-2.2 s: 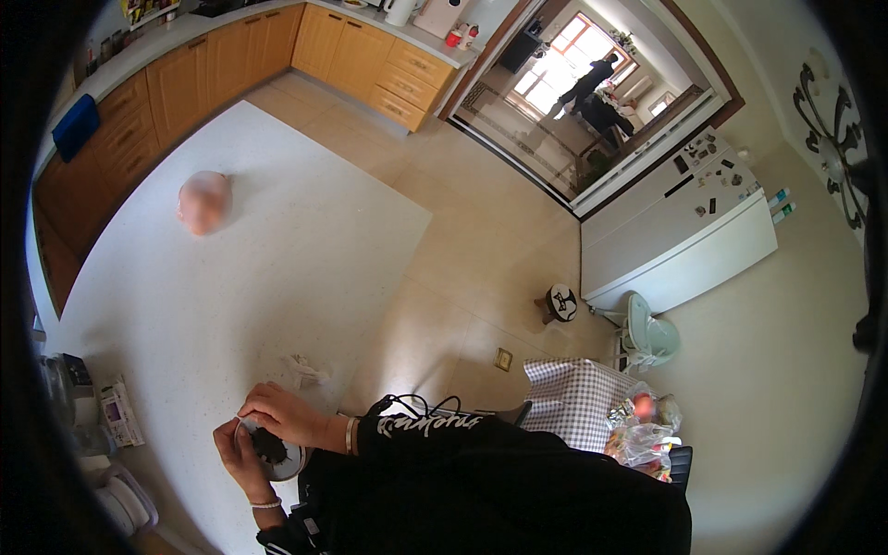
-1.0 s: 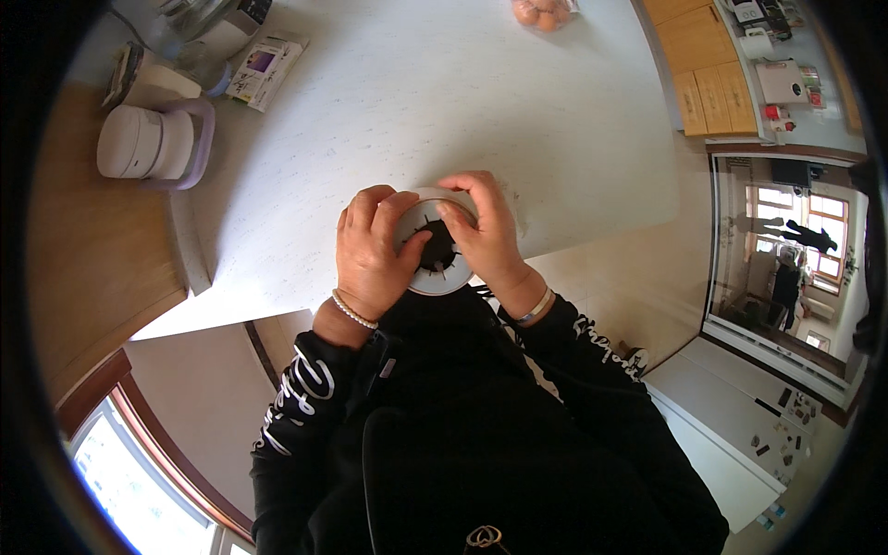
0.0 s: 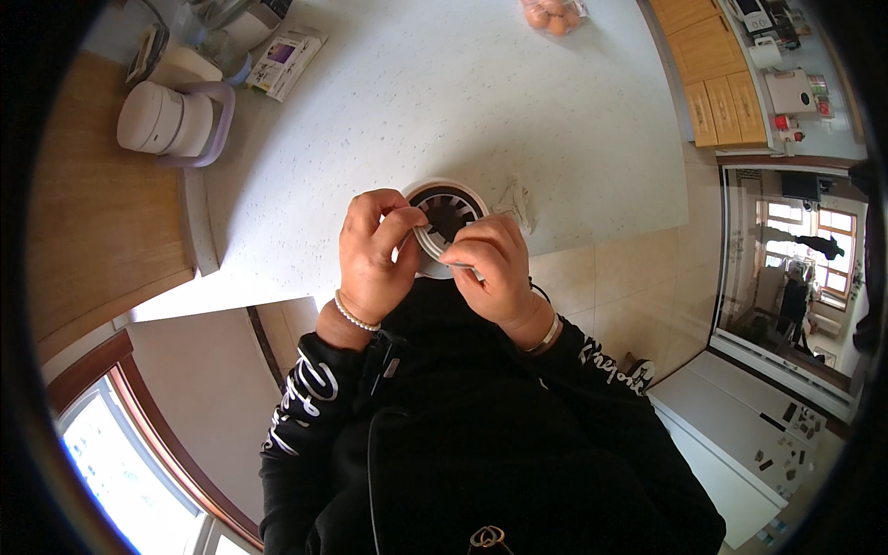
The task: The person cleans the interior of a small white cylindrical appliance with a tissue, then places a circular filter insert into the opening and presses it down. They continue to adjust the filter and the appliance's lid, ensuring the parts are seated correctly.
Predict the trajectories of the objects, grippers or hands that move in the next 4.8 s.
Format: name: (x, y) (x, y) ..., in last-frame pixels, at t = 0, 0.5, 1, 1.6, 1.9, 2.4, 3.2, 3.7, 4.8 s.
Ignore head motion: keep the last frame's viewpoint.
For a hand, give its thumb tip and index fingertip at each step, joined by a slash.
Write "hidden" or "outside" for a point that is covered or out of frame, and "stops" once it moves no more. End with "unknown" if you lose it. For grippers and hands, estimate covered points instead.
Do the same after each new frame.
gray circular slotted insert: (444, 250) (439, 277) (437, 286) (444, 241) (443, 241) (443, 243) (450, 233) stops
left hand: (408, 234)/(420, 217) (398, 287)/(408, 277) (390, 284)/(401, 272) (405, 240)/(403, 222) (408, 247)/(403, 228) (416, 268)/(407, 223) (421, 266)/(410, 224) (424, 267)/(413, 223) (426, 269)/(417, 232)
right hand: (454, 254)/(448, 254) (476, 278)/(468, 269) (480, 289)/(474, 285) (477, 242)/(488, 228) (473, 250)/(488, 232) (465, 259)/(485, 228) (458, 257)/(487, 220) (472, 231)/(484, 201) (463, 200)/(456, 179)

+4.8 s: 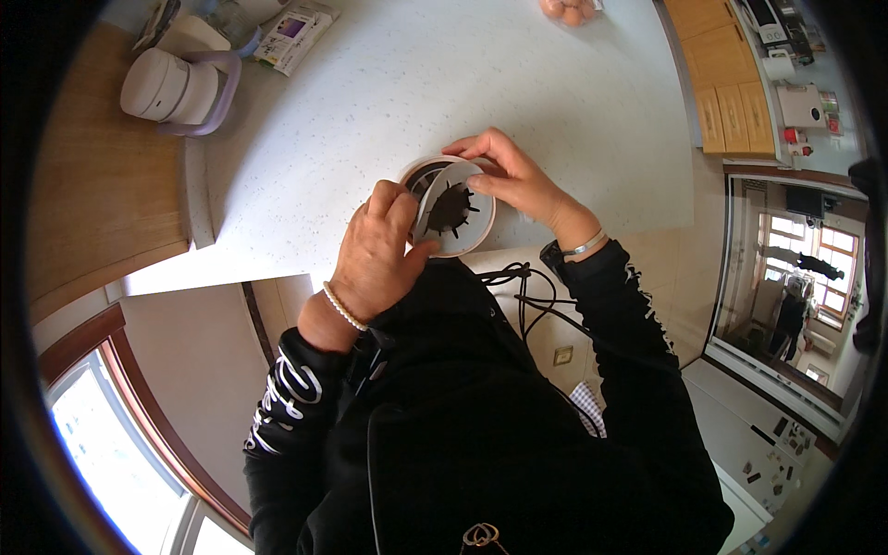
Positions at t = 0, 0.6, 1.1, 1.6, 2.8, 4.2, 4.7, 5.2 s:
left hand: (425, 249)/(418, 210) (415, 237)/(405, 212) (410, 236)/(401, 181) (406, 233)/(401, 178) (402, 235)/(424, 168) (410, 205)/(417, 166) (428, 175)/(421, 163) (425, 178)/(421, 167)
right hand: (468, 181)/(462, 159) (468, 181)/(464, 162) (469, 179)/(464, 158) (462, 176)/(457, 159) (465, 173)/(451, 164) (455, 181)/(437, 161) (455, 174)/(440, 160) (443, 162)/(434, 155)

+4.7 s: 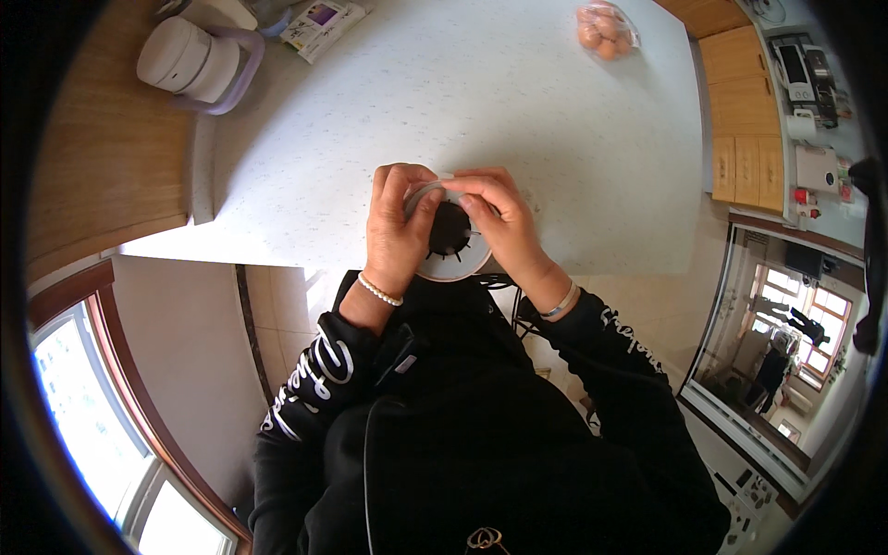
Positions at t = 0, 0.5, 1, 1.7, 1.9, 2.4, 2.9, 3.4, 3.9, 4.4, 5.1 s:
small white cylindrical appliance: (447, 228) (448, 230) (445, 229) (446, 229) (444, 228) (449, 231) (441, 236) (441, 236) (441, 236) (441, 236) (430, 217)
left hand: (435, 194)/(430, 181) (432, 196)/(429, 185) (433, 193)/(432, 179) (402, 236)/(421, 223) (391, 248)/(421, 236) (391, 256)/(412, 256) (397, 245)/(412, 249) (399, 233)/(402, 236) (416, 227)/(419, 196) (413, 222)/(416, 195) (419, 225)/(410, 219)
right hand: (462, 197)/(450, 182) (453, 184)/(445, 175) (441, 188)/(441, 179) (438, 183)/(438, 175) (439, 182)/(439, 175) (446, 187)/(452, 176) (416, 273)/(417, 238) (419, 269)/(414, 249) (442, 264)/(432, 240) (454, 200)/(451, 190) (456, 201)/(451, 195)

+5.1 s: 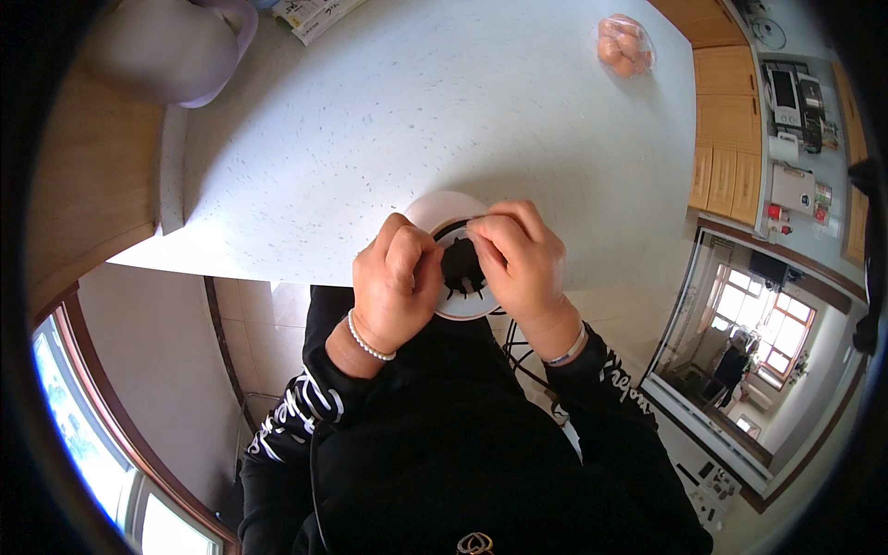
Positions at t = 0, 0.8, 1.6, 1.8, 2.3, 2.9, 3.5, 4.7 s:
gray circular slotted insert: (461, 271) (463, 270) (470, 267) (470, 265) (470, 265) (470, 265) (468, 253) (564, 271)
small white cylindrical appliance: (452, 250) (452, 243) (463, 253) (466, 262) stops
left hand: (433, 251)/(429, 249) (437, 257)/(437, 225) (449, 232)/(437, 195) (441, 239)/(442, 183) (535, 323)/(537, 169) (397, 205)/(384, 110) (385, 248)/(403, 236) (411, 240)/(434, 225)
right hand: (477, 229)/(476, 226) (467, 236)/(468, 218) (539, 195)/(504, 168) (518, 218)/(527, 186) (520, 237)/(531, 204) (535, 262)/(551, 231) (436, 267)/(457, 239) (591, 302)/(611, 273)

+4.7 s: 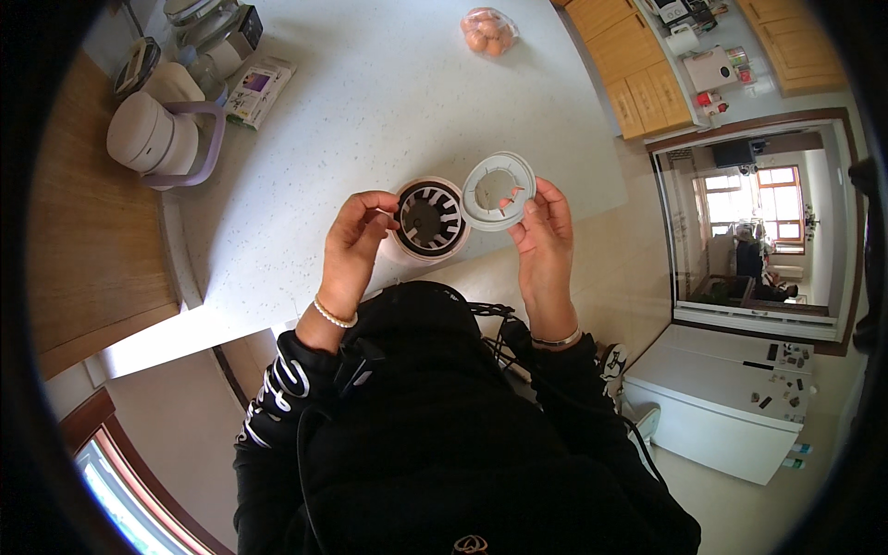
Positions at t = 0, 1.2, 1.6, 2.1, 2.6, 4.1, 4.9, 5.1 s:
gray circular slotted insert: (498, 191) (452, 221) (452, 232) (444, 205) (444, 199) (400, 185) (435, 221) (432, 222)
left hand: (382, 220)/(392, 202) (407, 212)/(417, 202) (412, 217)/(422, 217) (399, 196)/(411, 188) (404, 201)/(415, 190) (355, 191)/(363, 188) (411, 260)/(415, 249) (410, 259)/(413, 248)
right hand: (530, 203)/(535, 178) (498, 227)/(491, 194) (487, 218)/(472, 221) (480, 206)/(471, 198) (475, 206)/(469, 193) (458, 220)/(447, 221) (457, 233)/(465, 214) (453, 233)/(465, 211)

